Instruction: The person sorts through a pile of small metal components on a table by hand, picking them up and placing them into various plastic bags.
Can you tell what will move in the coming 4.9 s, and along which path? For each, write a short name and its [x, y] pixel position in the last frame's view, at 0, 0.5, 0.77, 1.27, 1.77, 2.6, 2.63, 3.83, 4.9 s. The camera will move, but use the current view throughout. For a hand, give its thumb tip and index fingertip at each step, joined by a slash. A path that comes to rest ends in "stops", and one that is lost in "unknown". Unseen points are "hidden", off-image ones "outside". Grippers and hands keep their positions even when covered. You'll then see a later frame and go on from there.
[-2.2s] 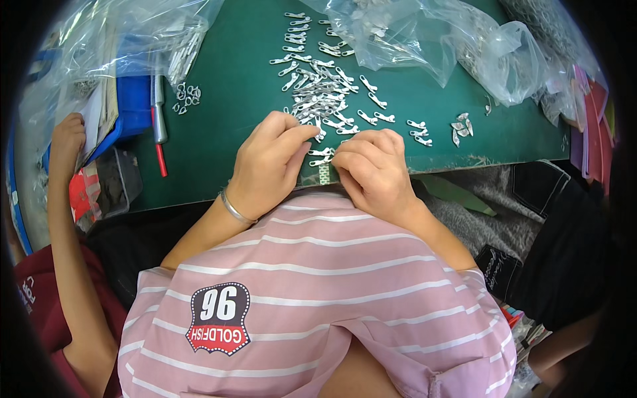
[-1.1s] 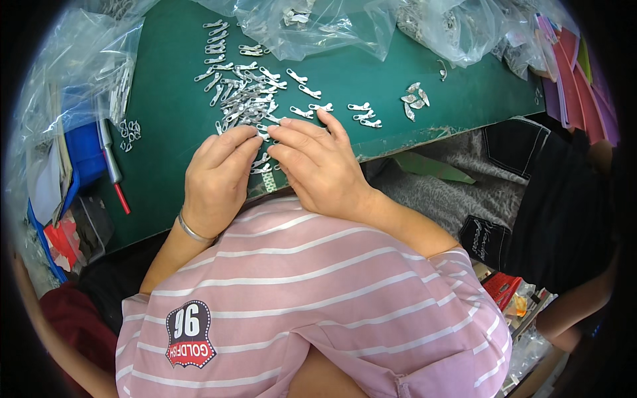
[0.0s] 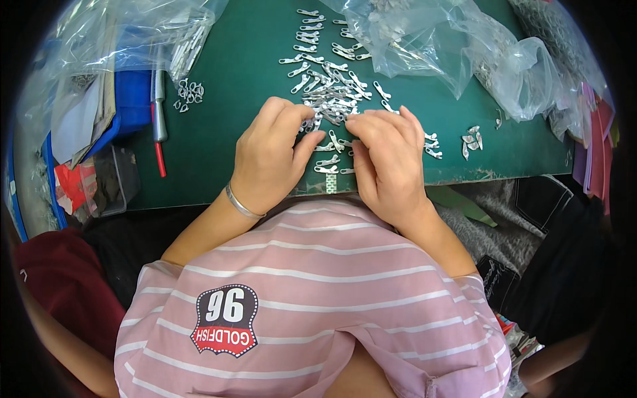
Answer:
silver zipper pull: hidden hidden hidden hidden hidden [404, 163] [404, 163] [395, 174] [393, 167]
left hand: [315, 134]/[309, 118] [299, 132]/[303, 126] [308, 150]/[310, 147] [291, 124]/[295, 113] [307, 119]/[307, 112] [300, 121]/[300, 110] [299, 120]/[299, 109] [307, 125]/[311, 118] [310, 122]/[312, 113]
right hand: [358, 146]/[350, 124] [361, 129]/[357, 117] [363, 152]/[359, 142] [343, 135]/[329, 120] [352, 129]/[344, 119] [411, 171]/[411, 164] [417, 169]/[419, 162] [397, 188]/[400, 184] [404, 129]/[403, 118]

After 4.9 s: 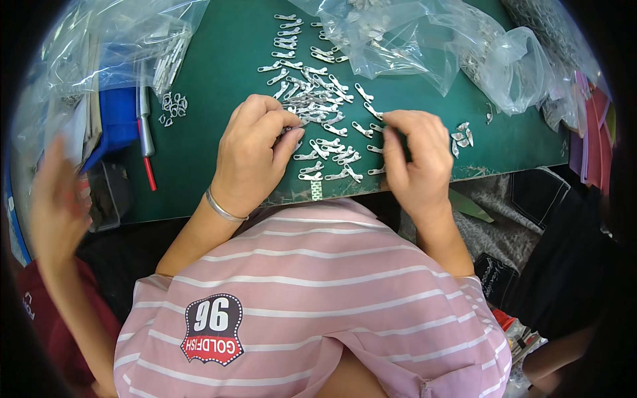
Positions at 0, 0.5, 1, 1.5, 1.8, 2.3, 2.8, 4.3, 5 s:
clear plastic bag of metal parts: [390, 34] [390, 34] outside outside stops
silver zipper pull: hidden hidden [281, 126] [260, 99] [270, 33] [271, 29] [265, 31] stops
left hand: [294, 130]/[294, 121] [291, 128]/[294, 121] [271, 130]/[275, 122] [249, 102]/[248, 91] [260, 35]/[261, 27] [261, 46]/[267, 37] [265, 55]/[267, 48] [279, 77]/[280, 64] [271, 76]/[273, 63]
right hand: [390, 131]/[388, 120] [366, 142]/[360, 134] [396, 37]/outside [414, 8]/outside [355, 25]/[345, 18] [355, 48]/[342, 40] [331, 60]/[326, 53] [323, 83]/[304, 78] [327, 45]/[318, 39]

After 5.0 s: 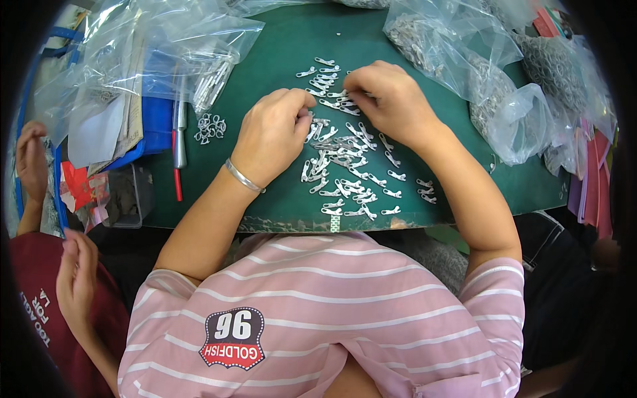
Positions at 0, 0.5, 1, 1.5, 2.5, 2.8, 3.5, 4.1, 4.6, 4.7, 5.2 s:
silver zipper pull: hidden hidden hidden hidden [329, 134] [325, 136] [318, 135] [311, 134] [317, 135] stops
left hand: [305, 113]/[308, 102] [291, 104]/[297, 95] [305, 130]/[304, 122] [302, 115]/[305, 109] [322, 138]/[321, 131] [321, 136]/[319, 130] [319, 136]/[323, 127] [295, 131]/[301, 117] [297, 131]/[297, 127] [295, 129]/[296, 125] [300, 130]/[303, 122]
right hand: [358, 91]/[351, 86] [332, 121]/[326, 111] [355, 85]/[346, 80] [363, 84]/[354, 76] [362, 131]/[359, 124] [361, 120]/[358, 114] [362, 135]/[359, 132] [403, 121]/[402, 117] [395, 127]/[394, 123] [394, 129]/[392, 124] [387, 129]/[385, 122]

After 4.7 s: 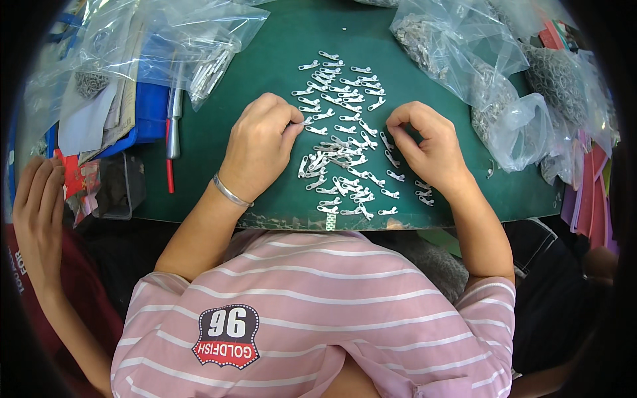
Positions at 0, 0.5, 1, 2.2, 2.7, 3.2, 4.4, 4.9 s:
left hand: [294, 123]/[295, 119] [299, 125]/[303, 116] [302, 129]/[304, 122] [311, 129]/[316, 122] [316, 138]/[318, 133] [306, 143]/[309, 139] [317, 158]/[313, 152] [299, 151]/[299, 141]
right hand: [394, 128]/[393, 124] [388, 128]/[386, 121] [377, 136]/[375, 130] [374, 146]/[372, 140] [363, 141]/[364, 136] [394, 196]/[397, 193] [379, 168]/[376, 164] [353, 159]/[348, 156]

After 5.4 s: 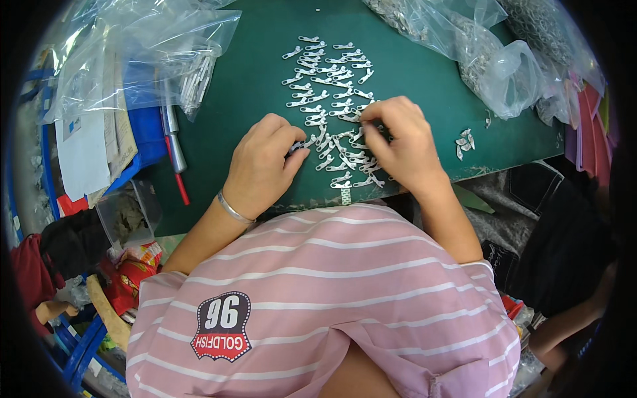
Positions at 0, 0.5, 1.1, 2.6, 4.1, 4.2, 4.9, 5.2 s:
left hand: [301, 150]/[299, 139] [298, 151]/[296, 134] [289, 146]/[288, 137] [286, 128]/[291, 123] [311, 154]/[311, 148] [309, 153]/[310, 148] [300, 153]/[303, 149] [314, 173]/[319, 161]
right hand: [369, 126]/[366, 120] [353, 136]/[349, 133] [355, 139]/[345, 129] [368, 133]/[365, 127] [372, 144]/[368, 140] [367, 147]/[363, 144] [405, 154]/[406, 152] [409, 171]/[410, 167]

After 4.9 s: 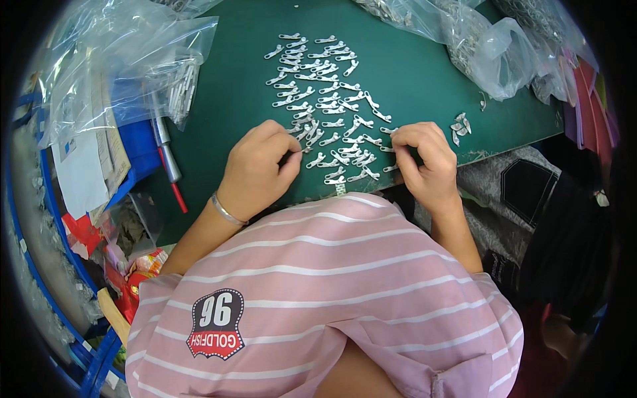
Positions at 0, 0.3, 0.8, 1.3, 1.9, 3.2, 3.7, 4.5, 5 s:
silver zipper pull: [391, 168] [391, 168] [372, 169] [370, 168] hidden [386, 168] stops
silver zipper pull: hidden hidden [426, 147] [426, 147] [426, 147] [419, 147] [419, 143] [410, 142] [411, 145]
left hand: [291, 152]/[294, 148] [307, 171]/[311, 158] [317, 179]/[319, 174] [326, 179]/[326, 176] [324, 179]/[339, 163] unknown
right hand: [399, 145]/[399, 142] [404, 162]/[405, 157] [386, 175]/[382, 170] [379, 189]/[376, 185] [363, 190]/[360, 183] [425, 151]/[433, 146] [427, 150]/[434, 147] [418, 141]/[421, 133] [421, 139]/[424, 133]

